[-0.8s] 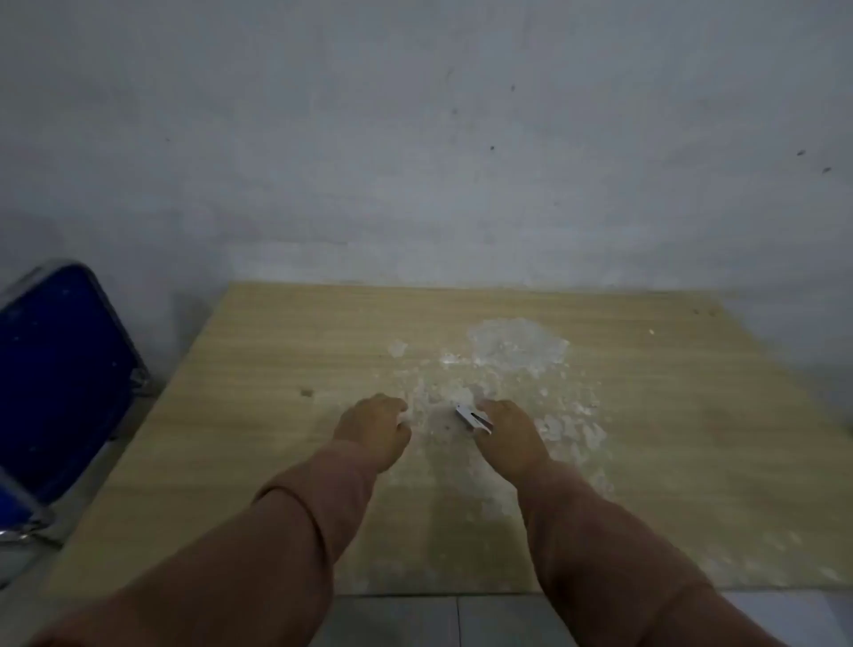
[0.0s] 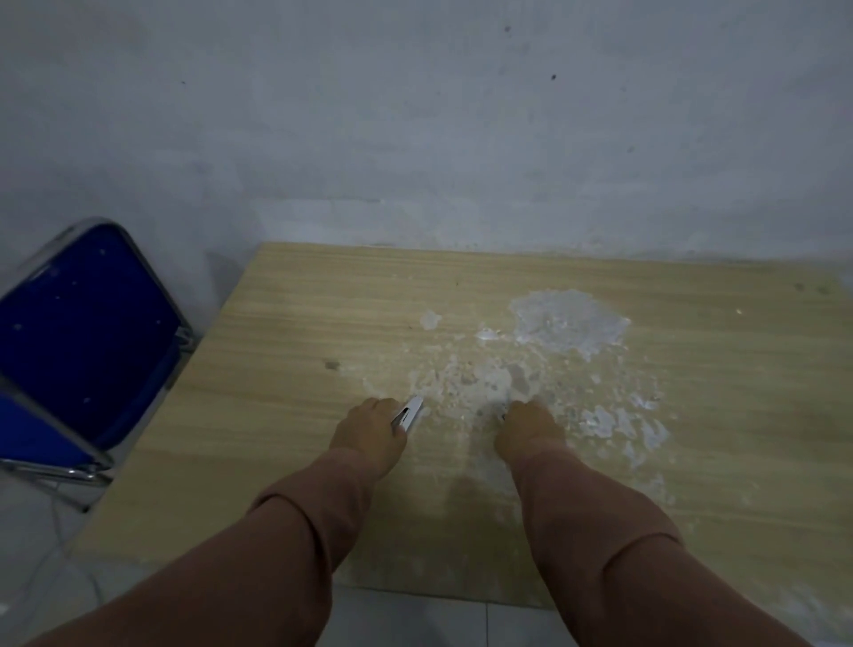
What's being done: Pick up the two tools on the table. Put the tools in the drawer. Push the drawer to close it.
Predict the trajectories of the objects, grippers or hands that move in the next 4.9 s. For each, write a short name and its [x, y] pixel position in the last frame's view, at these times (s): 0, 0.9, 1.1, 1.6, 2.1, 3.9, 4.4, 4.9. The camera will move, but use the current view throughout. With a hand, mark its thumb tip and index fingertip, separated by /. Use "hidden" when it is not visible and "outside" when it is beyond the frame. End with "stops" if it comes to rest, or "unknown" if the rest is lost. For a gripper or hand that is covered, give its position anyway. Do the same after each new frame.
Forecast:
yellow-green stapler: [407, 416] [467, 395] [545, 422] outside outside outside outside hidden
dark purple and silver stapler: [505, 415] [532, 422] [585, 428] outside outside outside outside hidden
left hand: [399, 423]/[396, 407] [479, 376]/[461, 372] [550, 397]/[546, 393] [817, 567]/[838, 572] outside [842, 616]/[793, 539] stops
right hand: [505, 427]/[512, 416] [517, 421]/[519, 427] [572, 420]/[568, 431] outside outside unknown

